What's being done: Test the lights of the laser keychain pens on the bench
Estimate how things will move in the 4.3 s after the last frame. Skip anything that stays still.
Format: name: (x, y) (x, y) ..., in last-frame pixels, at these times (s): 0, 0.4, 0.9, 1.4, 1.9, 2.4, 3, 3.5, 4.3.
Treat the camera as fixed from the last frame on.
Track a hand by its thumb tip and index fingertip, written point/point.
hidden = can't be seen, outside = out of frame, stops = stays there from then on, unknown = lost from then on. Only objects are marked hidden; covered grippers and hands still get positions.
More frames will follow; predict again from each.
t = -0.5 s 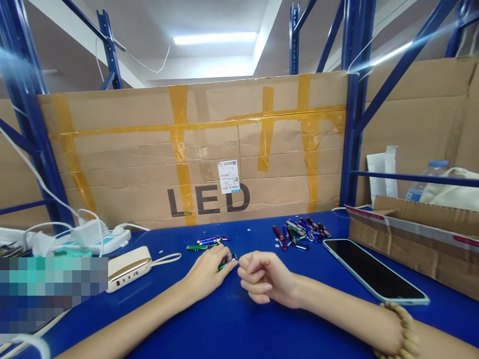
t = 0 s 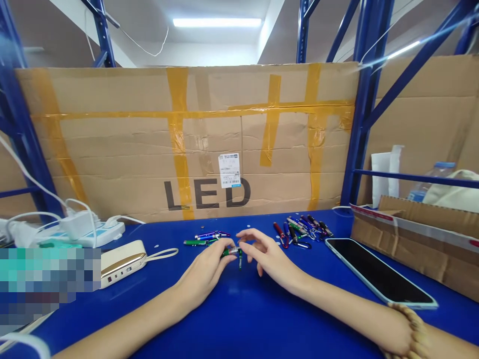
green laser keychain pen: (231, 252) (228, 252) (232, 259) (240, 260) (237, 266) (236, 265) (240, 265) (236, 268) (236, 270)
left hand: (231, 253)/(235, 250) (233, 252)/(229, 247) (236, 262)/(235, 258) (222, 241)/(226, 241) (218, 238)/(222, 249) stops
right hand: (239, 245)/(236, 240) (236, 247)/(228, 253) (233, 259)/(229, 265) (235, 256)/(225, 262) (232, 262)/(228, 272) (233, 262)/(223, 266) (231, 269)/(229, 273) (231, 272)/(225, 274) (232, 270)/(225, 275)

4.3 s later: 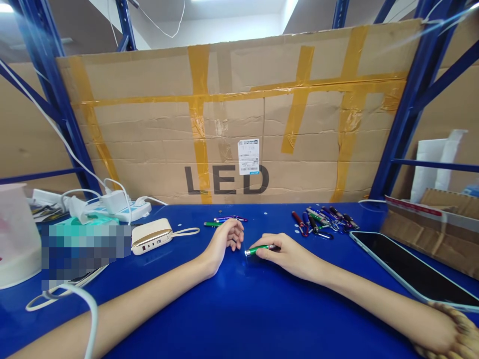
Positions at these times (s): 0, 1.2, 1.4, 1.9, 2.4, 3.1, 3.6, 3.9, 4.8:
green laser keychain pen: (258, 249) (259, 246) (259, 245) (255, 248) (284, 224) (297, 221) stops
green laser keychain pen: (213, 224) (213, 224) (213, 224) (213, 224) (213, 224) (232, 232) (245, 239) (244, 239) (248, 242)
right hand: (254, 249)/(245, 254) (254, 247)/(246, 249) (253, 245)/(246, 248) (256, 240)/(251, 250) (286, 227)/(287, 228) (256, 252)/(250, 253) (255, 261)/(252, 266) (256, 268)/(260, 281) (255, 274)/(267, 275)

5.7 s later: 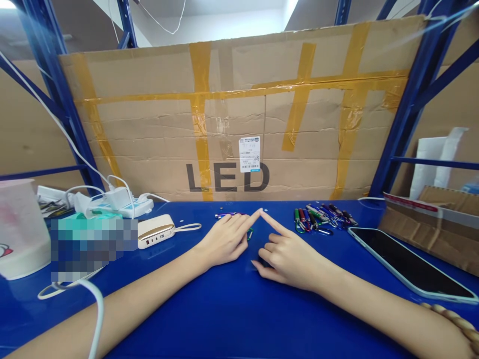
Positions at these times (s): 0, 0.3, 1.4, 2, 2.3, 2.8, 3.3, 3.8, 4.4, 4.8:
green laser keychain pen: (249, 235) (238, 231) (257, 242) (259, 244) (260, 243) (258, 238) (261, 229) (264, 230) (263, 233) (263, 234)
left hand: (245, 234)/(259, 214) (231, 229)/(234, 220) (254, 243)/(247, 242) (256, 244)/(252, 240) (256, 246)/(253, 239) (253, 242)/(248, 238) (251, 234)/(251, 230) (250, 231)/(251, 227) (237, 214)/(244, 218) (236, 214)/(243, 217)
right hand: (254, 258)/(267, 263) (266, 239)/(252, 240) (262, 247)/(249, 241) (264, 250)/(256, 240) (267, 250)/(258, 241) (264, 238)/(261, 236) (263, 228)/(258, 228) (259, 231)/(263, 239) (256, 238)/(261, 243) (255, 237)/(262, 243)

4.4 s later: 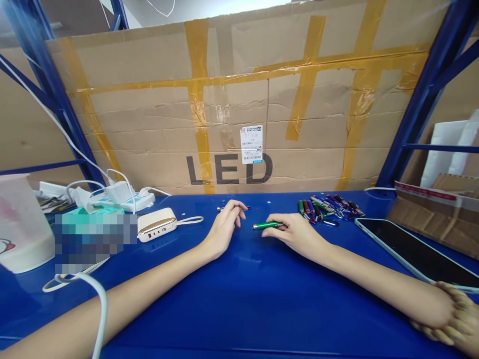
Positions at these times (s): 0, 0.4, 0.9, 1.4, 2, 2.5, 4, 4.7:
green laser keychain pen: (267, 225) (268, 226) (270, 226) (267, 229) (267, 232) (267, 231) (268, 237) (265, 233)
right hand: (259, 231)/(264, 235) (259, 230)/(266, 235) (259, 231)/(269, 237) (259, 232)/(269, 239) (257, 237)/(267, 242) (257, 236)/(271, 243) (255, 242)/(278, 248) (258, 234)/(269, 243)

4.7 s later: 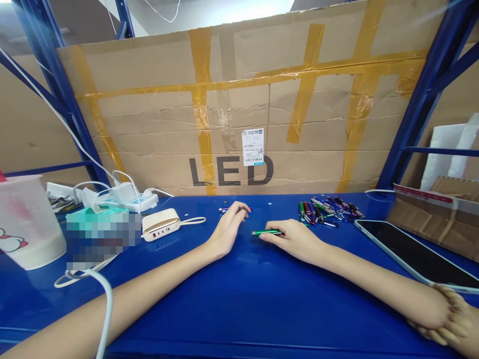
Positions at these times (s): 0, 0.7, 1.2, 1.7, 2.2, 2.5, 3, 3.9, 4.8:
green laser keychain pen: (266, 232) (266, 233) (260, 230) (259, 238) (271, 222) (301, 209) (313, 217) stops
blue laser keychain pen: (225, 210) (225, 210) (225, 210) (225, 210) (225, 210) (239, 215) (247, 231) (255, 230) (254, 229)
left hand: (243, 209)/(251, 214) (244, 210)/(251, 215) (246, 212)/(263, 209) (246, 218)/(261, 203) (234, 219)/(236, 208) (237, 221)/(241, 214) (245, 223)/(252, 221) (259, 238)/(258, 233) (255, 232)/(250, 230)
right hand: (259, 234)/(270, 243) (258, 235)/(271, 244) (261, 225)/(274, 241) (255, 230)/(268, 252) (277, 224)/(272, 224) (294, 217)/(297, 218) (269, 230)/(259, 222) (270, 231)/(260, 230) (271, 233)/(261, 226)

